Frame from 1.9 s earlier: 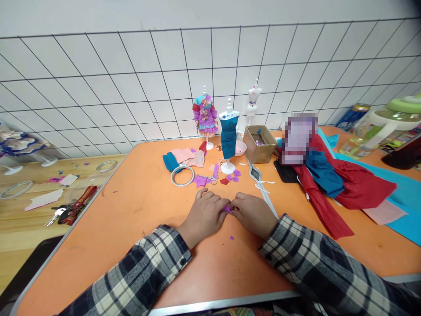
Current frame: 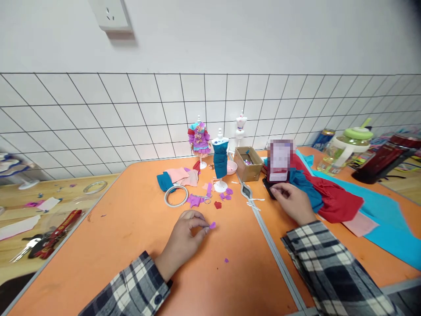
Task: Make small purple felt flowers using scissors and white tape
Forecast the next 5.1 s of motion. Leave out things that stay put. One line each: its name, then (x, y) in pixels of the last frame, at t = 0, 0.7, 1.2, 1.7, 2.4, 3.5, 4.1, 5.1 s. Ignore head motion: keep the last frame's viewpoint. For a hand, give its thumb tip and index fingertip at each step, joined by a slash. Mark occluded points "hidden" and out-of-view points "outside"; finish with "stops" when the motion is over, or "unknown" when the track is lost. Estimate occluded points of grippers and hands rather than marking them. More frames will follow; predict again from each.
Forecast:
purple felt flower: (212, 226) (217, 228) (217, 229) (221, 239) (225, 250) (226, 251) (205, 215) (208, 212)
white tape strip: (253, 205) (253, 205) (251, 206) (251, 210) (253, 213) (224, 241) (213, 262) (213, 262)
left hand: (208, 225)/(210, 229) (213, 230)/(214, 232) (213, 230)/(214, 232) (217, 238)/(220, 240) (221, 249)/(225, 251) (227, 255)/(226, 255) (206, 220)/(206, 222) (206, 217)/(208, 219)
right hand: (272, 190)/(270, 191) (256, 203)/(256, 205) (259, 205)/(258, 206) (254, 208)/(252, 212) (261, 212)/(261, 215) (242, 221)/(242, 195) (238, 234)/(244, 199) (208, 216)/(211, 221)

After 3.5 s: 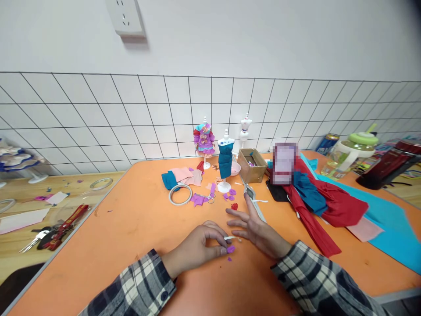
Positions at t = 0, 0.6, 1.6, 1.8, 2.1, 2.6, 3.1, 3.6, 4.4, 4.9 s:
purple felt flower: (230, 249) (210, 213) (212, 211) (213, 211) (215, 213) (216, 214) (216, 225) (219, 244) (218, 230) (212, 213)
white tape strip: (230, 238) (220, 260) stops
left hand: (231, 252)/(230, 253) (210, 218)/(210, 220) (210, 215)/(212, 217) (211, 215)/(213, 218) (210, 216)/(213, 217) (213, 219)/(215, 220) (210, 223)/(215, 227) (214, 240)/(221, 248) (214, 233)/(216, 237) (210, 216)/(212, 218)
right hand: (247, 219)/(246, 195) (242, 233)/(248, 199) (213, 215)/(215, 219) (214, 214)/(216, 219) (214, 215)/(217, 219) (214, 216)/(220, 223) (213, 223)/(216, 225) (219, 237)/(219, 243) (222, 226)/(220, 230) (224, 221)/(216, 220)

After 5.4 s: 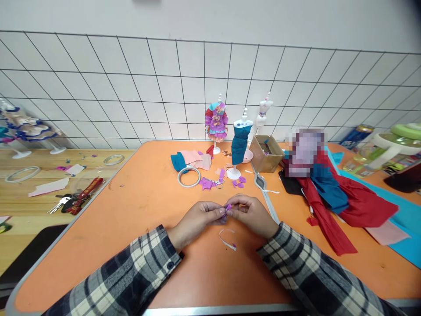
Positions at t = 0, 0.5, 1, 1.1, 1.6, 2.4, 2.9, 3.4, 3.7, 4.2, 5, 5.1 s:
purple felt flower: (228, 209) (225, 203) (224, 211) (222, 213) (222, 209) (225, 206) (226, 210) (221, 204) (213, 193) (210, 197) stops
white tape strip: (226, 244) (226, 244) (226, 244) (226, 244) (226, 244) (226, 244) (226, 244) (226, 244) (226, 244) (241, 204) (276, 186) (275, 184)
left hand: (227, 212)/(229, 215) (225, 210)/(226, 210) (226, 210)/(225, 210) (224, 207)/(223, 211) (223, 204)/(220, 206) (225, 207)/(223, 199) (226, 212)/(223, 212) (226, 208)/(227, 201) (212, 193)/(212, 192) (213, 198)/(216, 196) (217, 198)/(212, 195) (217, 199)/(212, 198)
right hand: (225, 212)/(225, 210) (230, 205)/(225, 194) (225, 210)/(224, 211) (225, 211)/(225, 212) (224, 208)/(226, 211) (225, 207)/(228, 208) (228, 211)/(222, 209) (224, 206)/(224, 205) (231, 225)/(227, 214) (249, 196)/(245, 196) (278, 185)/(284, 187) (278, 187)/(280, 185)

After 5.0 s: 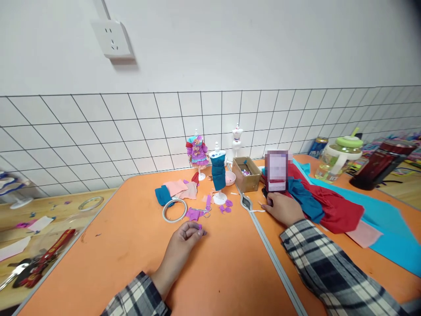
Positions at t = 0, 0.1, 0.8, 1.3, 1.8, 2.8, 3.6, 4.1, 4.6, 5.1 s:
purple felt flower: (200, 229) (201, 231) (207, 234) (196, 230) (198, 231) (194, 238) (199, 259) (207, 273) (200, 244) (203, 243)
small metal scissors: (204, 213) (204, 213) (204, 213) (204, 213) (203, 214) (205, 228) (202, 237) (201, 239) (209, 241) (218, 243)
purple felt strip: (209, 203) (209, 203) (209, 203) (207, 210) (206, 218) (210, 225) (208, 206) stops
left hand: (204, 231)/(200, 229) (205, 232)/(201, 232) (209, 236)/(204, 236) (196, 228)/(201, 228) (199, 237)/(195, 231) (199, 240)/(196, 236) (195, 262)/(206, 263) (211, 278)/(204, 268) (201, 244)/(199, 240) (203, 240)/(199, 239)
right hand: (264, 204)/(270, 205) (264, 206)/(266, 204) (242, 207)/(239, 205) (210, 213)/(207, 214) (211, 216)/(208, 213) (212, 219)/(207, 218) (211, 227)/(207, 220) (215, 246)/(211, 244) unknown

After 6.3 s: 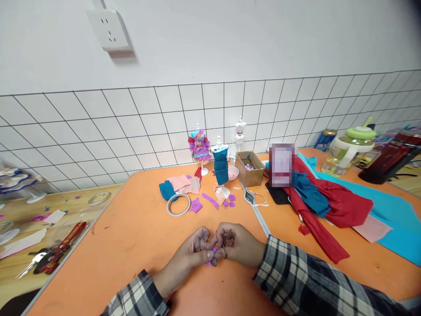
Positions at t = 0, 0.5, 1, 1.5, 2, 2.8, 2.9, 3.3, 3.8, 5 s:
purple felt flower: (212, 255) (209, 252) (208, 238) (207, 236) (209, 238) (209, 241) (209, 241) (210, 243) (207, 237) (199, 230)
small metal scissors: (222, 245) (220, 240) (224, 228) (218, 249) (219, 249) (221, 253) (221, 253) (221, 255) (223, 238) hidden
left hand: (214, 254)/(206, 245) (209, 243)/(215, 249) (210, 240)/(211, 243) (210, 238)/(209, 240) (211, 241)/(210, 243) (212, 245)/(211, 246) (212, 246)/(211, 246) (213, 248)/(212, 251) (209, 237)/(211, 237) (198, 226)/(202, 221)
right hand: (212, 257)/(221, 245) (213, 252)/(218, 246) (216, 242)/(213, 229) (215, 270)/(215, 253) (215, 272)/(215, 258) (217, 271)/(217, 264) (217, 272)/(217, 264) (220, 274)/(219, 266) (226, 255)/(227, 241) (211, 245)/(204, 235)

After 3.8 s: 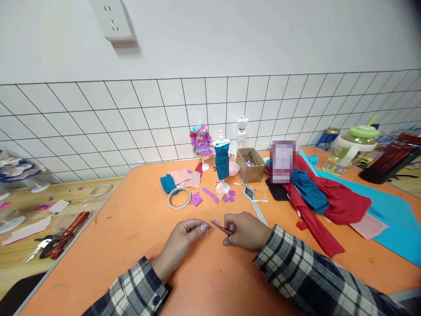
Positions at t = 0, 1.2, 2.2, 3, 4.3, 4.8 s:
purple felt flower: (207, 228) (199, 221) (201, 221) (211, 228) stops
small metal scissors: (222, 229) hidden (215, 236) (215, 236) (215, 236) hidden
left hand: (208, 229)/(211, 229) (198, 217)/(202, 213) (201, 217)/(201, 220) (211, 225)/(210, 230) stops
right hand: (225, 246)/(226, 233) (210, 236)/(204, 227) (255, 170)/(248, 162) (209, 225)/(211, 225) (211, 224)/(214, 225) (212, 222)/(216, 224)

